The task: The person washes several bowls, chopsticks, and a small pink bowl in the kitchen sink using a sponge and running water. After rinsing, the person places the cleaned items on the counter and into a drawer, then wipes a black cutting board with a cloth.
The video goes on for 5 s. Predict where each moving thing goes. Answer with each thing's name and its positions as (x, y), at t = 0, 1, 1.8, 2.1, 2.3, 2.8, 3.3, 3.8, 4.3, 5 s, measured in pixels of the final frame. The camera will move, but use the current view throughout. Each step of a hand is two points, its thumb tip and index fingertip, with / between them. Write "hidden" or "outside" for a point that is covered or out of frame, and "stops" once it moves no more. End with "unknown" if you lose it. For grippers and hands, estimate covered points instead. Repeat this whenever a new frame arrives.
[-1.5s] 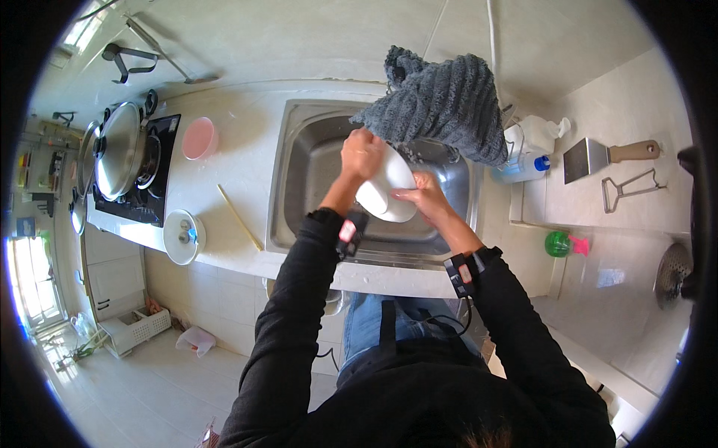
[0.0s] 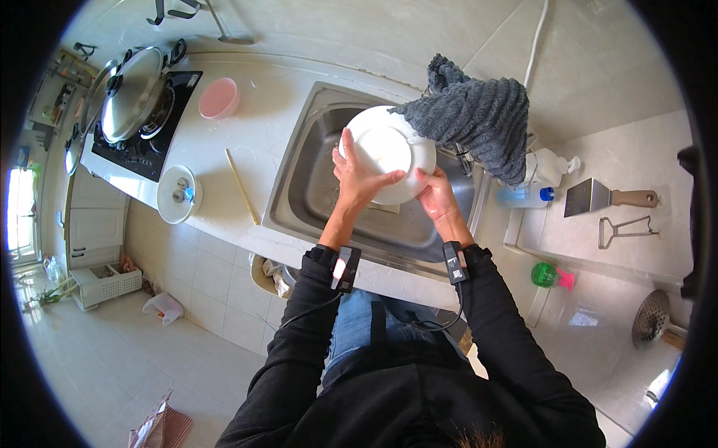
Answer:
shallow white plate: (387, 155) (401, 161) (391, 172) (397, 188) (403, 199) (403, 196) (403, 202) (395, 167) (395, 171) (396, 173)
left hand: (397, 177)/(341, 134) (401, 166)/(356, 139) (362, 168)/(354, 155) (354, 182)/(354, 167) (360, 187)/(362, 169) (367, 183)/(365, 171) (394, 158)/(383, 153) (368, 186)/(356, 170) (345, 178)/(356, 165) (345, 173)/(362, 170)
right hand: (418, 169)/(412, 156) (427, 178)/(422, 165) (390, 210)/(383, 198) (376, 187)/(382, 151) (366, 171)/(365, 150) (412, 176)/(406, 173) (414, 181)/(410, 176) (423, 159)/(423, 154) (369, 200)/(364, 168) (356, 203)/(348, 177)

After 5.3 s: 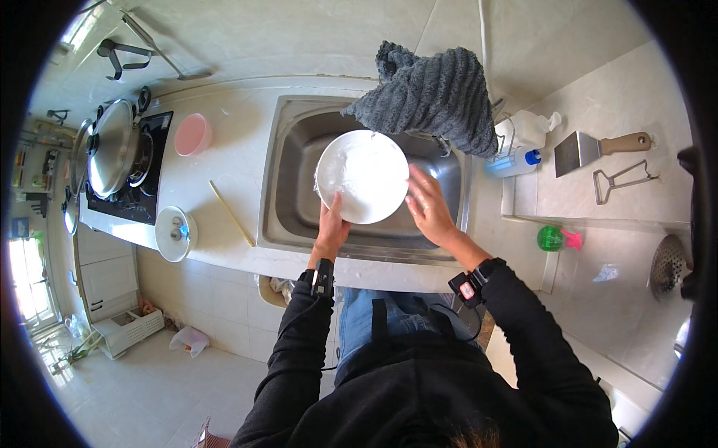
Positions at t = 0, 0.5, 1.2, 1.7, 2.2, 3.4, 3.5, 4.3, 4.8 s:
shallow white plate: (362, 177) (352, 171) (384, 156) (352, 183) (299, 162) (259, 133) stops
bunch of chopsticks: (230, 213) (230, 213) (230, 213) (230, 213) (222, 204) (359, 198) (367, 206) (387, 187) (399, 175)
light blue chopstick: hidden hidden hidden hidden hidden (299, 338) (299, 338) (299, 338) (258, 344)
left hand: (340, 192)/(336, 182) (334, 196)/(327, 172) (343, 170)/(350, 147) (308, 197)/(320, 173) (232, 216)/(230, 220) (363, 240)/(348, 221) (313, 269)/(299, 259) (309, 337)/(307, 340) (265, 341)/(262, 341)
right hand: (409, 195)/(408, 172) (381, 185)/(381, 173) (404, 168)/(403, 158) (402, 175)/(390, 160) (336, 177)/(333, 177) (385, 196)/(390, 193) (385, 202)/(391, 202) (418, 167)/(422, 166) (418, 182)/(425, 185)

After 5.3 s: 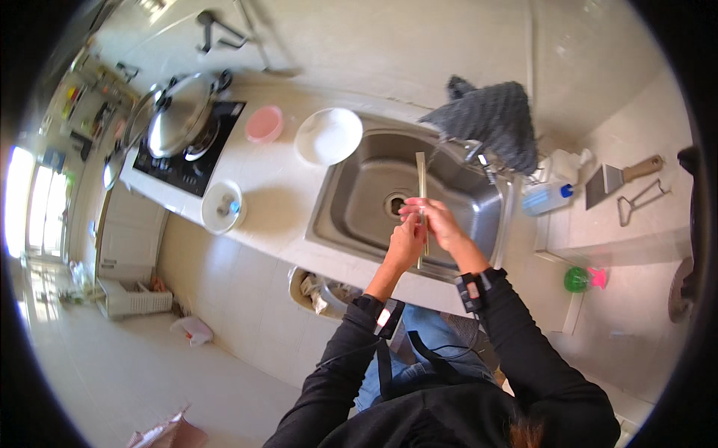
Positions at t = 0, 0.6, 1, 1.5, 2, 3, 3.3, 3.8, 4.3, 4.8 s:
white bowl with floral pattern: (223, 206) (223, 206) (223, 206) (223, 206) (223, 206) (223, 206) (224, 209) (332, 183) (382, 170) (396, 156)
bunch of chopsticks: (422, 207) (427, 177) (437, 150) (442, 152) (442, 150) (436, 209) (443, 204) (360, 168) (409, 169) (444, 184)
metal spoons, one blue-handled: (231, 206) (231, 206) (231, 206) (231, 206) (231, 206) (231, 206) (232, 210) (332, 189) (416, 165) (433, 180)
left hand: (423, 224)/(418, 223) (430, 157)/(435, 156) (434, 160)/(433, 158) (438, 158)/(436, 158) (441, 155)/(438, 153) (238, 219)/(249, 231) (233, 228)/(239, 223) (328, 217)/(321, 201) (361, 199)/(341, 171) (342, 189)/(344, 141)
right hand: (420, 200)/(408, 204) (418, 188)/(409, 193) (421, 171)/(422, 171) (424, 168)/(424, 165) (466, 191)/(472, 191) (427, 209)/(423, 201) (435, 212)/(430, 206) (372, 190)/(374, 185) (406, 188)/(409, 177) (413, 183)/(417, 163)

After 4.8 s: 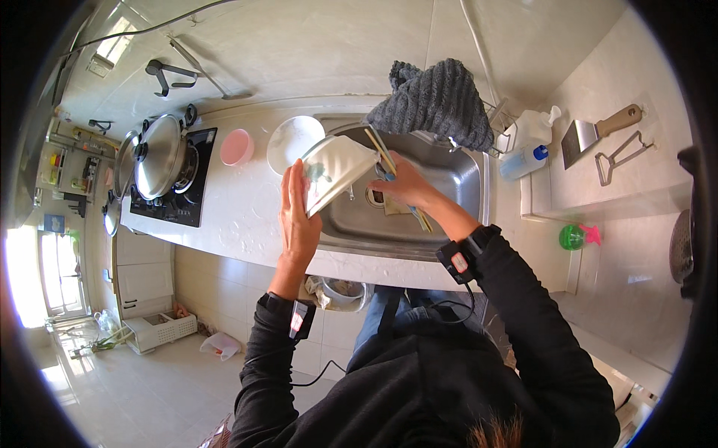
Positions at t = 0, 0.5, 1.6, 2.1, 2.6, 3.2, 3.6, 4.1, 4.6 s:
shallow white plate: (294, 141) (294, 141) (294, 141) (294, 141) (294, 141) (305, 153) (337, 185) (396, 205) (297, 233)
white bowl with floral pattern: (337, 171) (338, 180) (319, 202) (296, 212) (290, 222) (273, 241) (278, 241) (311, 271) (192, 330)
bunch of chopsticks: (397, 179) (364, 134) hidden hidden (368, 156) (355, 152) (396, 190) (435, 200) (366, 232)
metal spoons, one blue-handled: (388, 176) hidden (341, 146) (359, 180) (346, 148) (346, 161) (364, 173) (435, 191) (358, 254)
left hand: (307, 202)/(295, 162) (310, 192)/(297, 159) (325, 219)/(316, 187) (328, 231)/(321, 202) (308, 246)/(303, 236) (296, 265)/(291, 258) (299, 264)/(294, 255) (330, 280)/(327, 267) (226, 326)/(225, 312)
right hand: (377, 177)/(378, 156) (363, 160)/(358, 140) (367, 190)/(360, 146) (375, 200)/(366, 170) (346, 154)/(352, 158) (339, 153)/(343, 155) (388, 186)/(386, 176) (443, 205)/(442, 187) (347, 226)/(352, 219)

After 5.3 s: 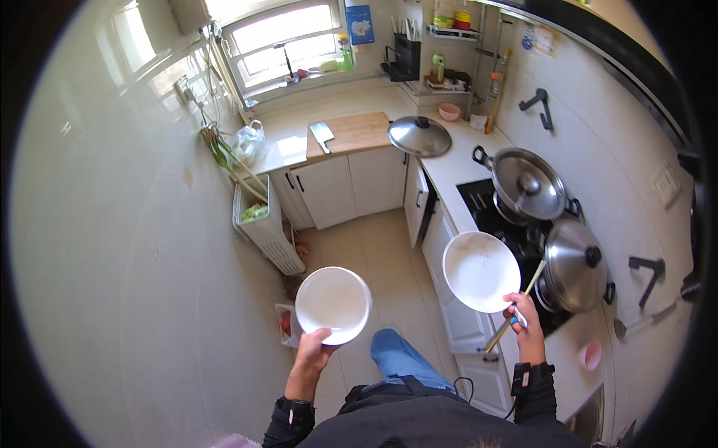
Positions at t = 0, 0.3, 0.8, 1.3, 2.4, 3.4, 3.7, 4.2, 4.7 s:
shallow white plate: (481, 271) (401, 167) (338, 124) (344, 128) (345, 115) stops
white bowl with floral pattern: (333, 305) (281, 229) (279, 160) (297, 140) (343, 112) (347, 100) stops
bunch of chopsticks: (515, 307) (450, 206) (379, 146) (372, 146) (371, 122) (427, 97) (422, 104) (423, 106) (411, 61)
metal spoons, one blue-handled: (515, 315) (444, 204) (367, 138) hidden (360, 100) (408, 28) (392, 20) hidden hidden
left hand: (330, 331)/(328, 313) (281, 251)/(283, 246) (277, 175)/(280, 175) (295, 150)/(296, 153) (341, 116)/(334, 116) (403, 19)/(402, 19) (388, 13)/(387, 13) (401, 32)/(399, 26) (403, 31)/(405, 36)
right hand: (506, 296)/(510, 294) (431, 189)/(434, 188) (359, 133)/(361, 133) (358, 135)/(360, 135) (361, 105)/(361, 100) (418, 72)/(409, 77) (415, 79)/(406, 84) (413, 83)/(408, 85) (399, 67)/(398, 65)

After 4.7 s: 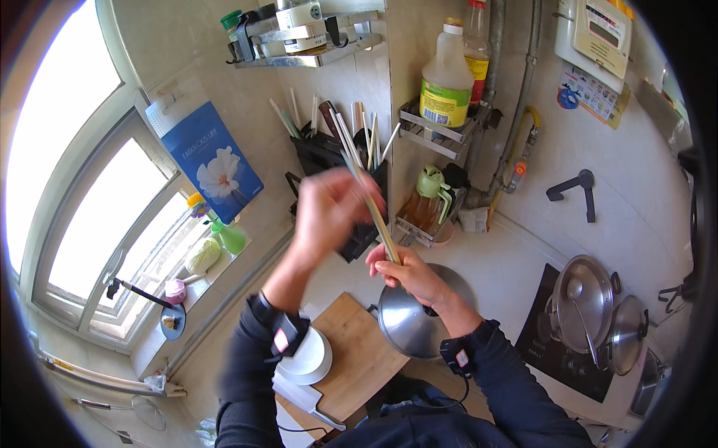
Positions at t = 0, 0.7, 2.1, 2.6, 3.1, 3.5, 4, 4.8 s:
shallow white plate: (309, 360) (309, 360) (309, 360) (309, 360) (301, 356) (318, 378) outside outside
white bowl with floral pattern: (302, 351) (302, 351) (302, 351) (302, 351) (298, 349) (317, 375) outside outside
bunch of chopsticks: (375, 213) (362, 136) (361, 142) hidden hidden hidden hidden hidden
white cabinet door with black handle: hidden hidden hidden hidden hidden (325, 430) (369, 404) (380, 415)
left hand: (369, 182)/(373, 189) (363, 119)/(353, 124) (299, 131)/(293, 118) (269, 405)/(271, 401) outside (324, 441)/(310, 437) (404, 432)/(399, 426) outside
right hand: (380, 268)/(372, 258) (400, 310)/(395, 309) (403, 321)/(398, 325) (324, 359)/(330, 359) (329, 353)/(328, 342) (354, 373)/(354, 360) (445, 447)/(446, 431) outside

